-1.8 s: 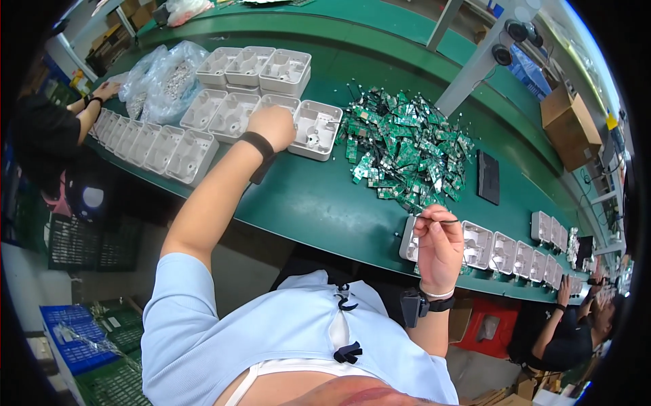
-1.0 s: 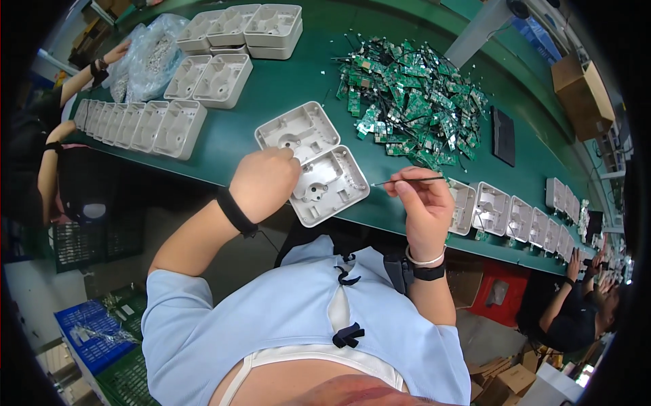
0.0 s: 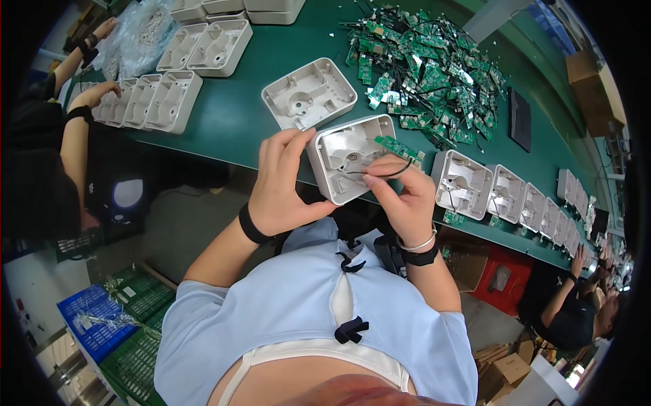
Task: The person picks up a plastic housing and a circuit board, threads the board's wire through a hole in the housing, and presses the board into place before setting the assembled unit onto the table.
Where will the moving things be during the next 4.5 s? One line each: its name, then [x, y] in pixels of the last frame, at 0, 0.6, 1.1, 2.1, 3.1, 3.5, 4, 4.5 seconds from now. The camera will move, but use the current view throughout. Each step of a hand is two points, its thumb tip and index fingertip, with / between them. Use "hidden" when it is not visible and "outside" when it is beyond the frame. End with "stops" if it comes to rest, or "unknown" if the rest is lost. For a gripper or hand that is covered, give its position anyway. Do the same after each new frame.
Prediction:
white plastic housing: [354, 157] [357, 156] [355, 156] [351, 153] [399, 157] stops
white plastic housing: [309, 95] [309, 95] [309, 95] [309, 95] [309, 95] [302, 108] [296, 128] [296, 139]
green circuit board with wire: [399, 150] [381, 144] [377, 145] [362, 196] [391, 197] stops
green circuit board with wire: hidden hidden hidden hidden hidden hidden [461, 31] [346, 89]
left hand: [331, 198]/[311, 131] [340, 209]/[322, 128] [328, 202]/[316, 128] [324, 202]/[301, 129] [292, 147]/[262, 85] [285, 151]/[258, 91] [287, 176]/[255, 111] [291, 185]/[259, 117]
right hand: [370, 178]/[371, 170] [360, 181]/[357, 173] [389, 164]/[392, 152] [358, 201]/[356, 186] [429, 176]/[420, 151] [452, 98]/[447, 85] [485, 28]/[470, 20] [340, 124]/[334, 114]

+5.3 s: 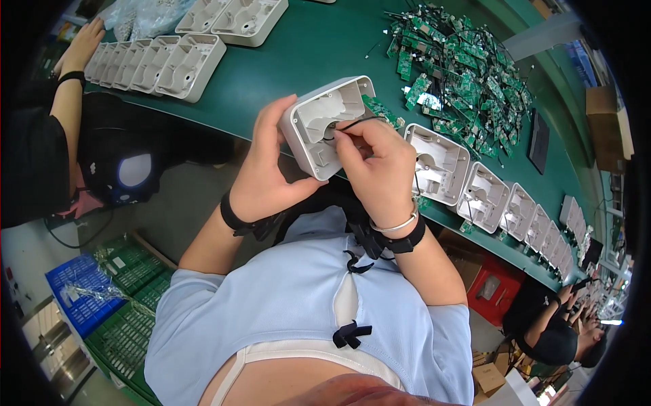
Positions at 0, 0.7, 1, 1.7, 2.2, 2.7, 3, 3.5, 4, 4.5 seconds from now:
white plastic housing: [328, 126] [326, 126] [326, 127] [321, 128] [327, 128] [320, 125] [325, 129] [321, 131] [322, 128] [352, 130]
green circuit board with wire: [382, 112] [377, 110] [374, 109] [345, 108] [346, 107] [368, 134] [354, 146] [334, 163] [317, 177] [321, 172]
left hand: [323, 181]/[296, 100] [321, 181]/[291, 98] [319, 180]/[290, 98] [310, 181]/[282, 102] [309, 179]/[289, 97] [299, 176]/[284, 94] [295, 177]/[285, 96] [301, 179]/[279, 96] [294, 176]/[280, 91] [295, 162]/[301, 97]
right hand: [340, 137]/[342, 131] [339, 144]/[334, 136] [335, 145]/[330, 137] [343, 149]/[341, 141] [371, 124]/[371, 105] [361, 145]/[368, 132] [336, 181]/[333, 167] [326, 194]/[321, 170] [321, 170]/[319, 148] [326, 168]/[328, 165]

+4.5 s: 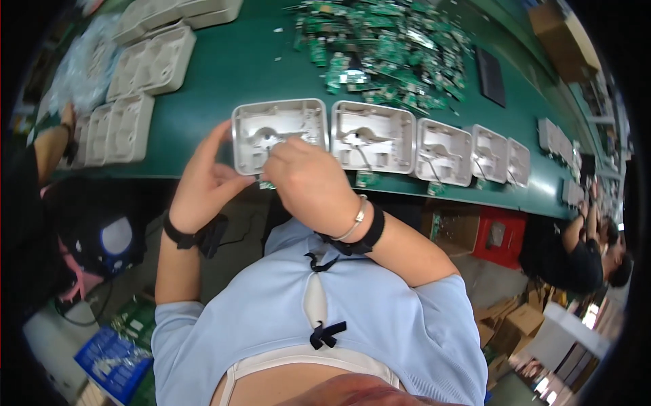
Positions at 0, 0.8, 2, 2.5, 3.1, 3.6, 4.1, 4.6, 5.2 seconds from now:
white plastic housing: [373, 138] [400, 150] [527, 172] [535, 176] stops
white plastic housing: [280, 135] [312, 142] [523, 167] [514, 165] stops
green circuit board with wire: [367, 179] [391, 187] [518, 192] hidden hidden hidden hidden hidden hidden
green circuit board with wire: [269, 184] [303, 184] [527, 193] hidden hidden hidden hidden hidden hidden
white plastic housing: [166, 59] [166, 59] [166, 59] [166, 59] [175, 54] [209, 47] [292, 143] [320, 141] [362, 149]
white plastic housing: [126, 71] [126, 71] [126, 71] [126, 71] [131, 70] [155, 58] [231, 105] [259, 103] [265, 104]
white plastic housing: [444, 152] [468, 163] [551, 185] stops
white plastic housing: [489, 154] [497, 157] [555, 183] [563, 190] stops
white plastic housing: [518, 162] [531, 168] [568, 192] stops
left hand: [246, 182]/[231, 120] [247, 186]/[254, 136] [485, 186]/[484, 162] [379, 172]/[385, 128] [194, 77]/[151, 68] [224, 82]/[185, 74] [296, 189]/[263, 162] [314, 185]/[291, 153] [337, 185]/[334, 144]
right hand: [273, 178]/[273, 175] [473, 167]/[478, 169] [547, 183]/[549, 181] [542, 197]/[540, 189] [442, 151]/[443, 146] [441, 152]/[441, 147] [435, 136]/[437, 124] [405, 66]/[392, 69] [477, 44]/[463, 35]

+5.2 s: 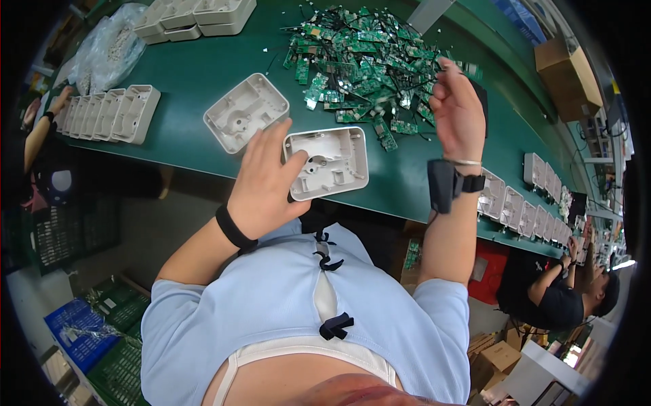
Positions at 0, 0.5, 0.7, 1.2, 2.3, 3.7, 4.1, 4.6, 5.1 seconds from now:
white plastic housing: [325, 162] [336, 163] [334, 160] [337, 159] [323, 153] [322, 152] [332, 163] [330, 163] [411, 194]
green circuit board with wire: [468, 71] [517, 107] [456, 134] [397, 150] [340, 151] hidden [343, 201] [342, 203] [406, 230]
left hand: [301, 193]/[300, 155] [314, 193]/[307, 128] [311, 190]/[301, 121] [315, 193]/[310, 120] [306, 186]/[291, 122] [303, 186]/[293, 119] [317, 200]/[295, 129] [315, 202]/[291, 131] [354, 228]/[354, 153]
right hand: [451, 70]/[439, 61] [486, 81]/[478, 72] [426, 129]/[421, 122] [350, 175]/[350, 165] [311, 173]/[316, 167] [348, 191]/[351, 187] [353, 208]/[353, 205] [338, 200]/[341, 190] [411, 226]/[411, 220]

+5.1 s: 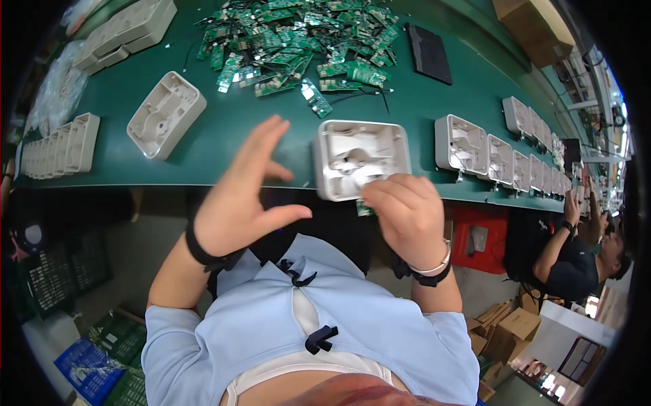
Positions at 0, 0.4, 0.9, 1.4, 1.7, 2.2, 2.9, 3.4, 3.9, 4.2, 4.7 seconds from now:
white plastic housing: [363, 160] [408, 146] [404, 159] [412, 138] stops
white plastic housing: [166, 115] [166, 115] [166, 115] [166, 115] [166, 115] [170, 114] [244, 157] [257, 159] stops
green circuit board with wire: [365, 207] [409, 185] [406, 202] [413, 176] stops
green circuit board with wire: hidden hidden hidden hidden hidden [387, 53] [322, 99] [308, 120] [299, 131] [287, 130] [282, 138]
left hand: [298, 215]/[277, 124] [178, 142]/[142, 104] [340, 102]/[363, 91] [323, 85]/[324, 78] [328, 91]/[328, 76] [178, 151]/[137, 107] [238, 202]/[190, 127] [251, 205]/[212, 132] [256, 205]/[213, 131] [258, 205]/[215, 131] [251, 206]/[212, 128]
right hand: [373, 201]/[369, 193] [416, 183]/[412, 175] [415, 198]/[411, 187] [421, 176]/[416, 165] [421, 162]/[420, 143] [387, 94]/[393, 88] [301, 149]/[295, 137] [277, 166]/[273, 160] [275, 173]/[269, 170] [269, 176]/[262, 171] [299, 146]/[298, 129]

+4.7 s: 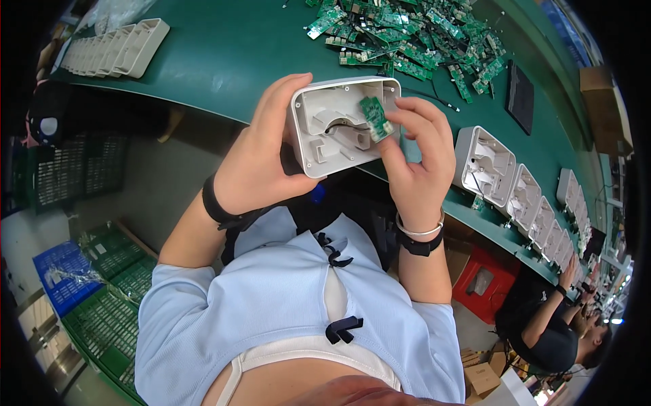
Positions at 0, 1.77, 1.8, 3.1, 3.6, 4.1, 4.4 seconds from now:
white plastic housing: [346, 125] [413, 141] [414, 140] [419, 120] stops
green circuit board with wire: [375, 118] [391, 184] [392, 184] [417, 169] stops
white plastic housing: outside outside outside outside outside [270, 83] [273, 85]
white plastic housing: hidden hidden hidden outside outside [234, 37] [243, 34]
green circuit board with wire: hidden hidden hidden [403, 106] [429, 92] [470, 74] [462, 67]
left hand: [316, 172]/[308, 78] [370, 82]/[399, 73] [366, 85]/[395, 78] outside outside [231, 77]/[221, 85] [242, 85]/[231, 74]
right hand: [390, 133]/[399, 117] [392, 183]/[399, 177] [393, 182]/[400, 176] [428, 120]/[416, 121] [457, 127]/[444, 119] [482, 117]/[481, 102] [471, 102]/[473, 85]

